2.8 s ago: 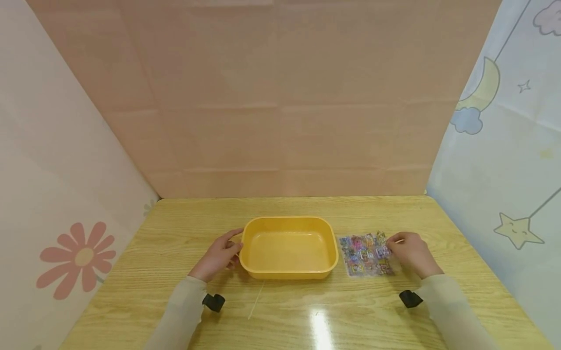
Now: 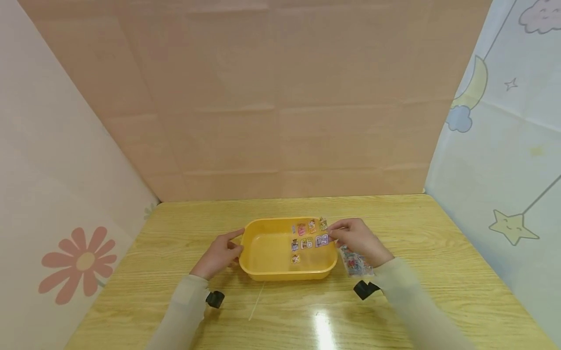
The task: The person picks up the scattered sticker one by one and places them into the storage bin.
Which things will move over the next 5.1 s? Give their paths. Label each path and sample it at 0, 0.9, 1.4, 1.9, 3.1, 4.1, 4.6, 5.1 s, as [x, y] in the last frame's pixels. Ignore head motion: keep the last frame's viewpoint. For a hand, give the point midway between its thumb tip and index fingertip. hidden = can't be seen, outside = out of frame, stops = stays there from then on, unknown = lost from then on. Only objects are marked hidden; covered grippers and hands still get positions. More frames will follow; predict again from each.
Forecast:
clear sticker sheet with cartoon stickers: [310, 241] [293, 246] [286, 251] stops
right hand: [334, 232] [312, 237] [305, 242] [303, 246] [310, 235] [350, 236] [368, 244] [375, 246]

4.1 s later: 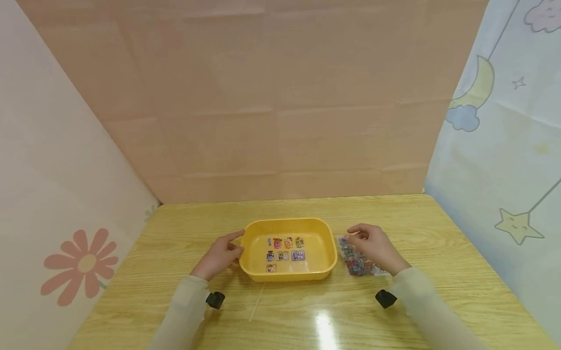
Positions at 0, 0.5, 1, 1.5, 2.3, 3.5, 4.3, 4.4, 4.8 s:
right hand: [352, 236] [370, 244] [377, 246] [380, 247] [379, 248] [386, 244] [391, 249] stops

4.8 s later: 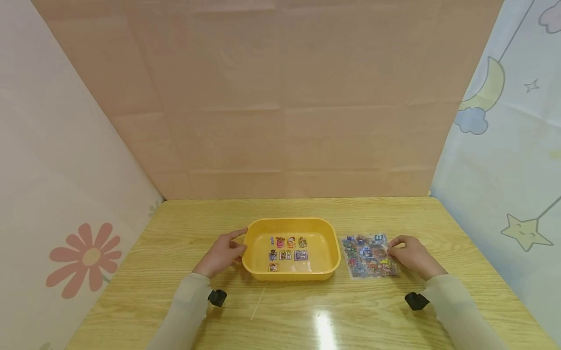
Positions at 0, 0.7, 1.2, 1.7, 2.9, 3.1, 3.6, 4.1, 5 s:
clear sticker sheet with cartoon stickers: [367, 253] [365, 247] [365, 242] [360, 240] [327, 240] [321, 241] [312, 244] [302, 246] [295, 253]
right hand: [396, 252] [394, 244] [393, 240] [388, 236] [354, 234] [348, 234] [334, 236] [323, 238] [317, 242]

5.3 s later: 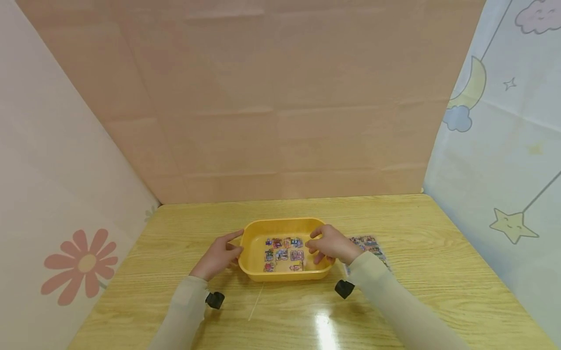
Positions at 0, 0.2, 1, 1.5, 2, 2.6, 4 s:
right hand: [313, 242] [313, 242] [328, 233] [354, 231] [369, 239] [376, 244] [376, 247]

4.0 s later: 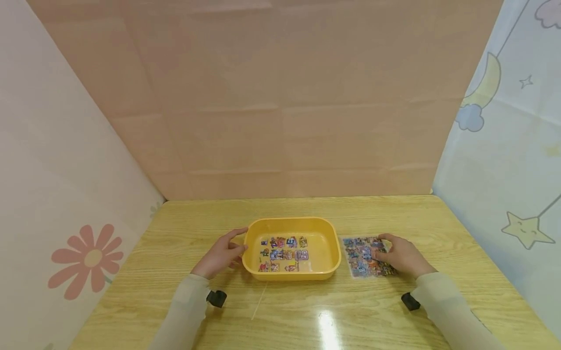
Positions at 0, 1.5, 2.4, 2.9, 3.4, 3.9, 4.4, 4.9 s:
clear sticker sheet with cartoon stickers: [368, 256] [364, 254] [366, 255] [366, 248] [367, 244] [364, 239] [356, 237] [342, 233]
right hand: [382, 249] [380, 250] [392, 250] [393, 246] [396, 239] [392, 233] [382, 231] [368, 230]

